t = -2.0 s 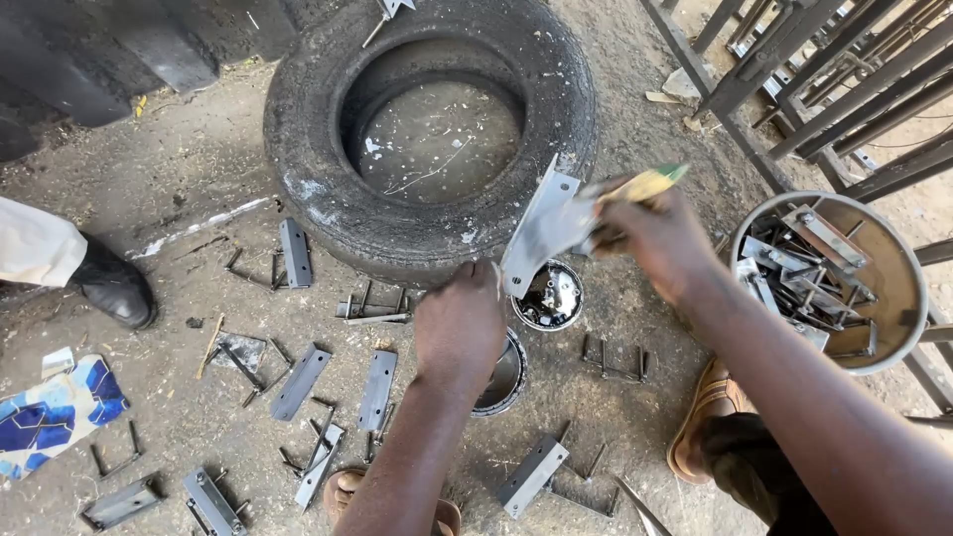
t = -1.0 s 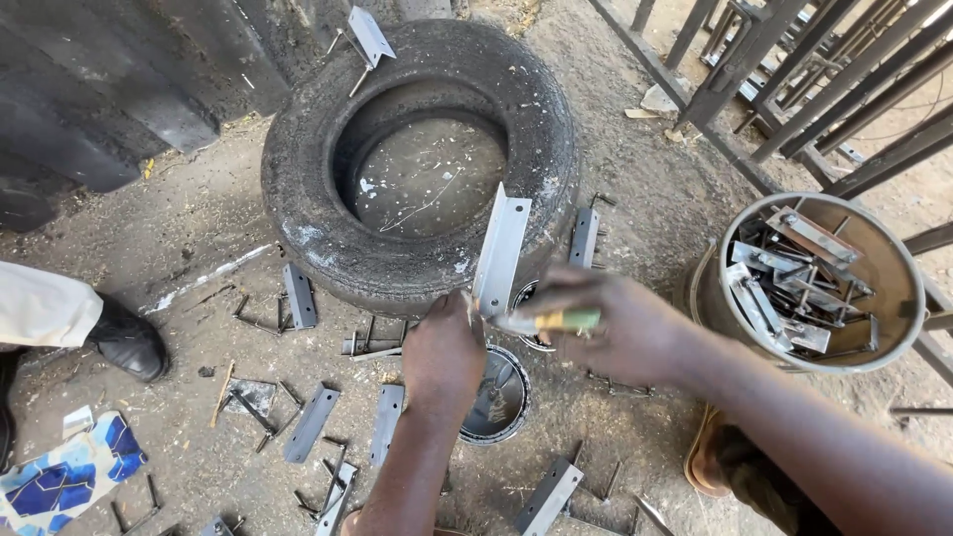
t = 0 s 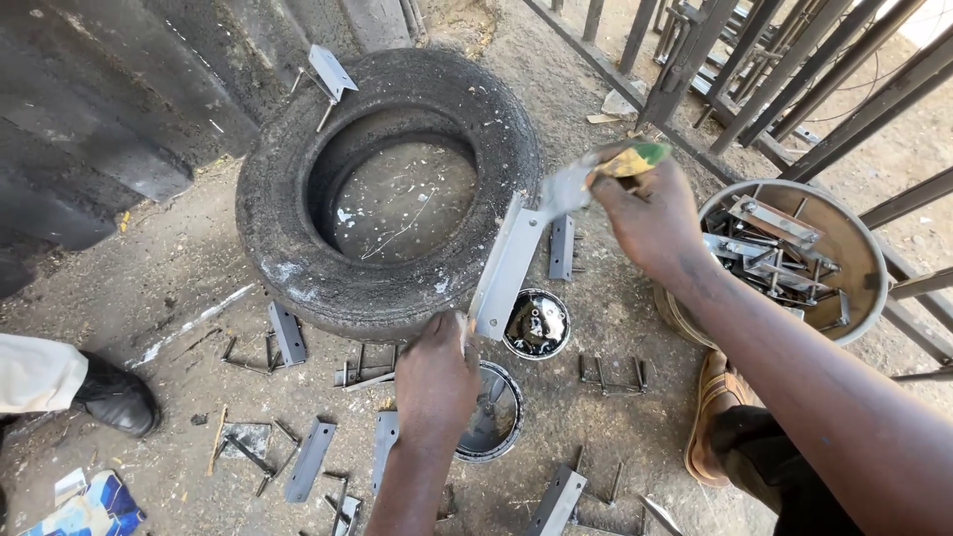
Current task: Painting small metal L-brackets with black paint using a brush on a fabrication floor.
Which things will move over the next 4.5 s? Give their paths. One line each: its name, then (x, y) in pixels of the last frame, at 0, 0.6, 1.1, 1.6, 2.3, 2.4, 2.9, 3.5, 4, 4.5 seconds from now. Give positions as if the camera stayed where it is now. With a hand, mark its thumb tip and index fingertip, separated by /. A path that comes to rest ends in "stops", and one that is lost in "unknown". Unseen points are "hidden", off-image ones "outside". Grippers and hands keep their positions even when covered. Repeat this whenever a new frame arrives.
grey metal L-bracket: (506, 268) (469, 246) (483, 260) (454, 254) (418, 261) (409, 265) (434, 268) (468, 261) stops
paintbrush with green-tipped handle: (599, 174) (526, 225) (550, 208) (508, 255) (550, 240) (547, 257) (561, 329) (549, 315) stops
metal plate with two bolts: (622, 384) (622, 384) (622, 384) (622, 384) (622, 384) (622, 384) (617, 383) (612, 381) (624, 364) (636, 344)
left hand: (466, 342)/(459, 337) (451, 316)/(447, 343) (463, 322)/(451, 349) (439, 320)/(431, 339) (397, 313)/(395, 332) (394, 312)/(392, 330) (418, 314)/(417, 332) (452, 309)/(449, 322) (447, 311)/(442, 324) (449, 314)/(444, 329)
right hand: (603, 191)/(592, 176) (530, 230)/(518, 214) (553, 203)/(545, 209) (508, 278)/(487, 261) (547, 244)/(553, 234) (551, 257)/(553, 252) (578, 331)/(574, 333) (624, 373)/(620, 375) (613, 396)/(612, 386) (606, 391)/(605, 375)

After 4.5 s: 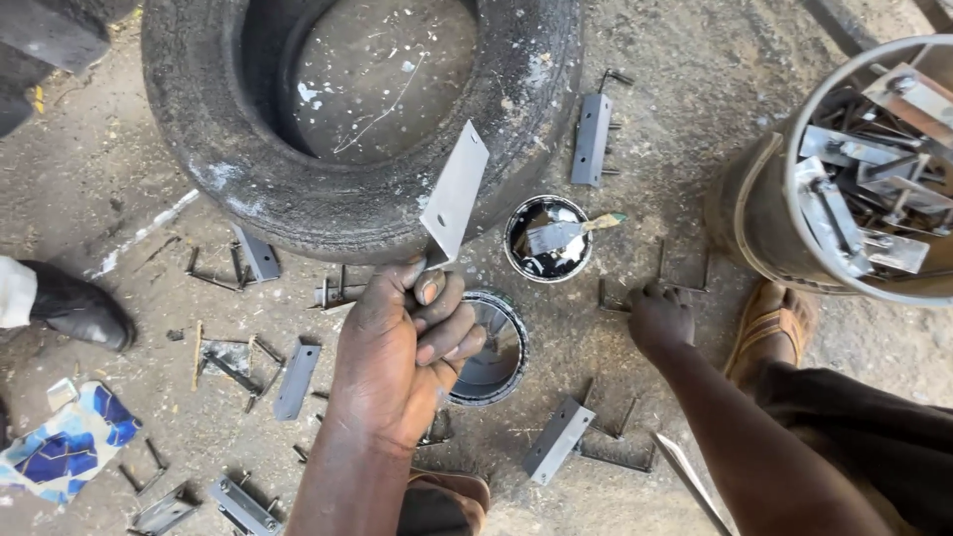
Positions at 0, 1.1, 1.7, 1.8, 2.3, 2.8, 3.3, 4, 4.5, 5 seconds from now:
grey metal L-bracket: (454, 191) (467, 126) (499, 134) (497, 135) (498, 130) (495, 133) (499, 139) (498, 144) (555, 163) (551, 167)
metal plate with two bolts: (618, 302) (687, 171) (650, 126) (642, 131) (627, 130) (615, 130) (621, 134) (664, 140) (760, 181) (743, 191)
left hand: (427, 269)/(418, 297) (439, 261)/(426, 305) (467, 256)/(452, 302) (466, 255)/(452, 300) (465, 255)/(451, 300) (465, 257)/(447, 304) (467, 261)/(449, 304) (481, 262)/(460, 315) (520, 272)/(507, 332) (515, 259)/(512, 318)
right hand: (631, 319)/(632, 301) (705, 97)/(657, 101) (670, 56)/(629, 66) (652, 61)/(616, 71) (644, 60)/(606, 72) (632, 69)/(595, 77) (637, 68)/(599, 76) (656, 36)/outside (680, 18)/outside (685, 21)/(642, 10)

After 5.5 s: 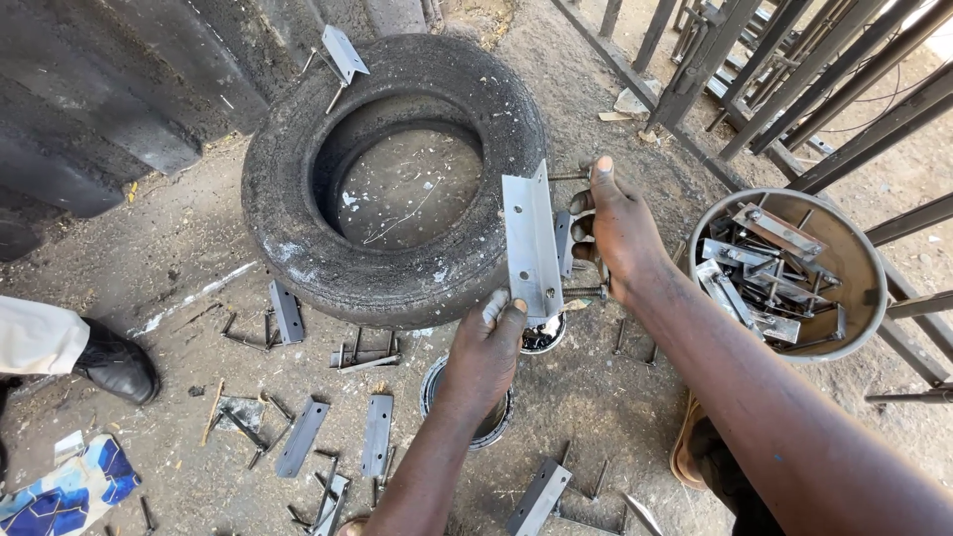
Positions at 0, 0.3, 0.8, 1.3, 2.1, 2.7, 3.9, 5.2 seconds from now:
grey metal L-bracket: (532, 243) (541, 236) (546, 235) (534, 227) (527, 234) (509, 286) (523, 296) (353, 328)
metal plate with two bolts: (593, 235) (595, 239) (601, 229) (573, 222) (568, 224) (543, 274) (546, 285) (354, 308)
left hand: (520, 303)/(527, 327) (527, 300)/(540, 326) (531, 302)/(556, 307) (523, 300)/(536, 310) (469, 290)/(443, 239) (555, 361)/(468, 255) (553, 366)/(495, 280) (378, 325)/(297, 325)
right hand: (607, 159)/(584, 167) (609, 175)/(579, 178) (608, 166)/(592, 152) (575, 180)/(565, 177) (558, 212)/(555, 211) (539, 269)/(534, 257) (532, 259)/(534, 261) (524, 361)/(536, 363)

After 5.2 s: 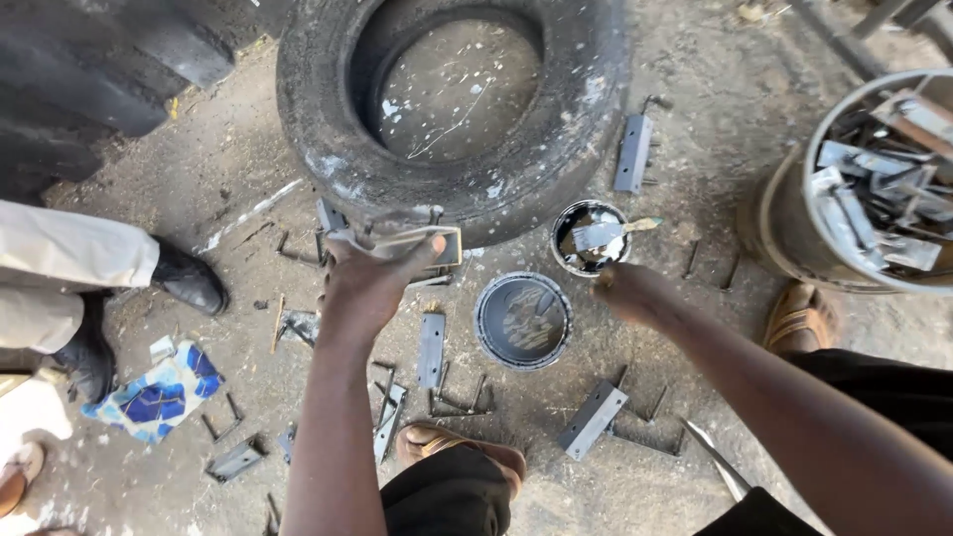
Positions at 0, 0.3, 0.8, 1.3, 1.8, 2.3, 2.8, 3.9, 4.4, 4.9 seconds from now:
grey metal L-bracket: (410, 250) (407, 251) (447, 222) (470, 224) (469, 291) (526, 275) (548, 280) (511, 247) (482, 252) (469, 233)
metal plate with two bolts: (410, 228) (407, 218) (447, 186) (480, 185) (474, 272) (534, 245) (573, 280) (525, 231) (489, 230) (471, 209)
left hand: (437, 248)/(350, 246) (444, 253)/(374, 242) (512, 244)/(412, 214) (526, 255)/(444, 213) (487, 306)/(439, 267) (558, 328)/(514, 255) (563, 339)/(550, 279) (554, 291)/(485, 239) (548, 271)/(425, 233) (501, 243)/(426, 229)
right hand: (589, 287)/(601, 289) (614, 277)/(615, 282) (522, 237)/(526, 202) (528, 227)/(537, 194) (615, 242)/(611, 230) (518, 257)/(519, 242) (531, 222)/(533, 222) (569, 275)/(566, 252) (634, 237)/(635, 217) (644, 343)/(648, 343)

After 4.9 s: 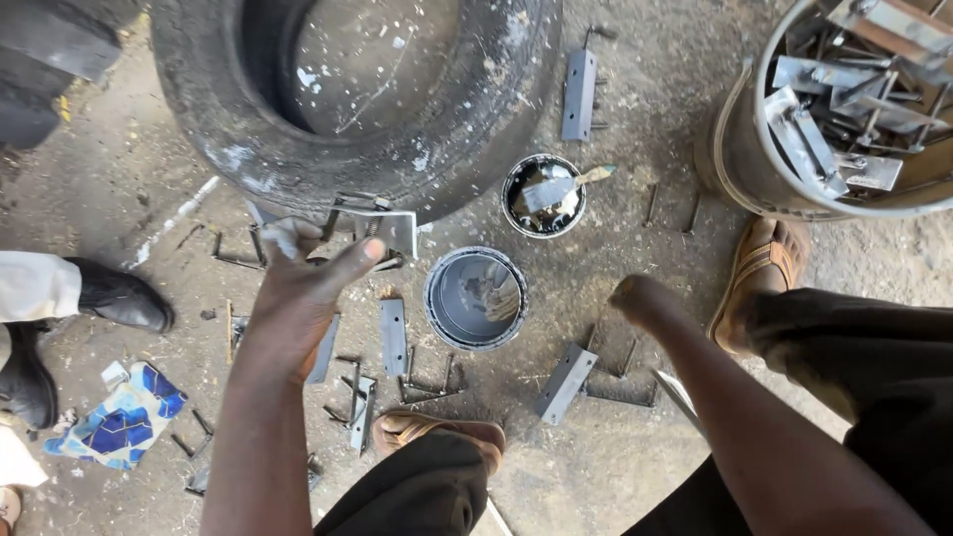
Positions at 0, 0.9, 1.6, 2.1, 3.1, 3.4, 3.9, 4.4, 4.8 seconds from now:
grey metal L-bracket: (365, 231) (326, 239) (310, 235) (319, 281) (318, 263) (335, 260) (329, 256) (339, 247) (346, 250)
paintbrush with green-tipped handle: (566, 186) (566, 186) (556, 164) (513, 253) (489, 275) (494, 273) (504, 267) (448, 215) (437, 186)
metal plate with two bolts: (362, 203) (314, 213) (278, 246) (289, 276) (305, 294) (322, 292) (316, 299) (332, 288) (336, 289)
left hand: (395, 242)/(321, 229) (358, 246)/(281, 247) (292, 301)/(280, 254) (303, 298)/(285, 304) (272, 275)/(298, 287) (298, 269)/(309, 278) (323, 267)/(318, 284) (296, 252)/(317, 277) (306, 254)/(326, 276)
right hand: (609, 301)/(614, 299) (591, 212)/(594, 190) (578, 179)/(584, 159) (519, 256)/(526, 241) (497, 287)/(513, 281) (499, 262)/(508, 286) (514, 256)/(525, 275) (464, 192)/(465, 208) (468, 151)/(460, 167)

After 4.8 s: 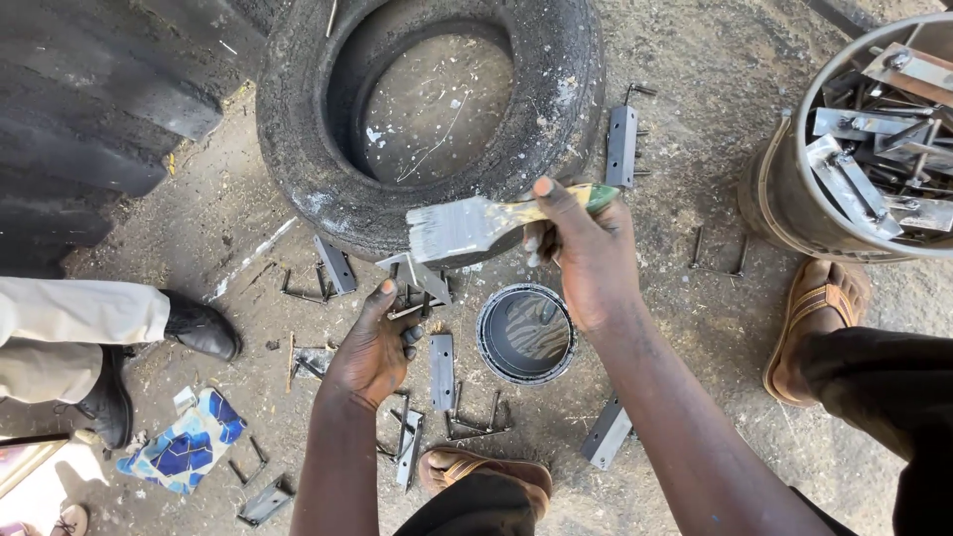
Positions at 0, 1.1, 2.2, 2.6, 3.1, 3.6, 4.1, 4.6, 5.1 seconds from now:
grey metal L-bracket: (418, 275) (404, 262) (424, 261) (416, 268) (403, 256) (406, 254) (411, 254) (417, 253) (419, 251)
paintbrush with green-tipped handle: (506, 217) (514, 244) (492, 200) (531, 199) (507, 297) (466, 301) (484, 273) (491, 265) (500, 253)
metal plate with two bolts: (408, 310) (414, 307) (428, 300) (425, 304) hidden hidden hidden hidden hidden
left hand: (387, 277)/(398, 299) (377, 260)/(383, 294) (406, 258)/(403, 283) (438, 266)/(383, 285) (411, 249)/(367, 304) (418, 247)/(366, 315) (428, 243)/(379, 302) stops
right hand: (538, 186)/(529, 200) (557, 243)/(549, 250) (518, 165)/(516, 177) (552, 172)/(547, 188) (524, 320)/(510, 302) (470, 315)/(460, 300) (489, 288)/(479, 277) (503, 280)/(492, 266) (512, 277)/(500, 269)

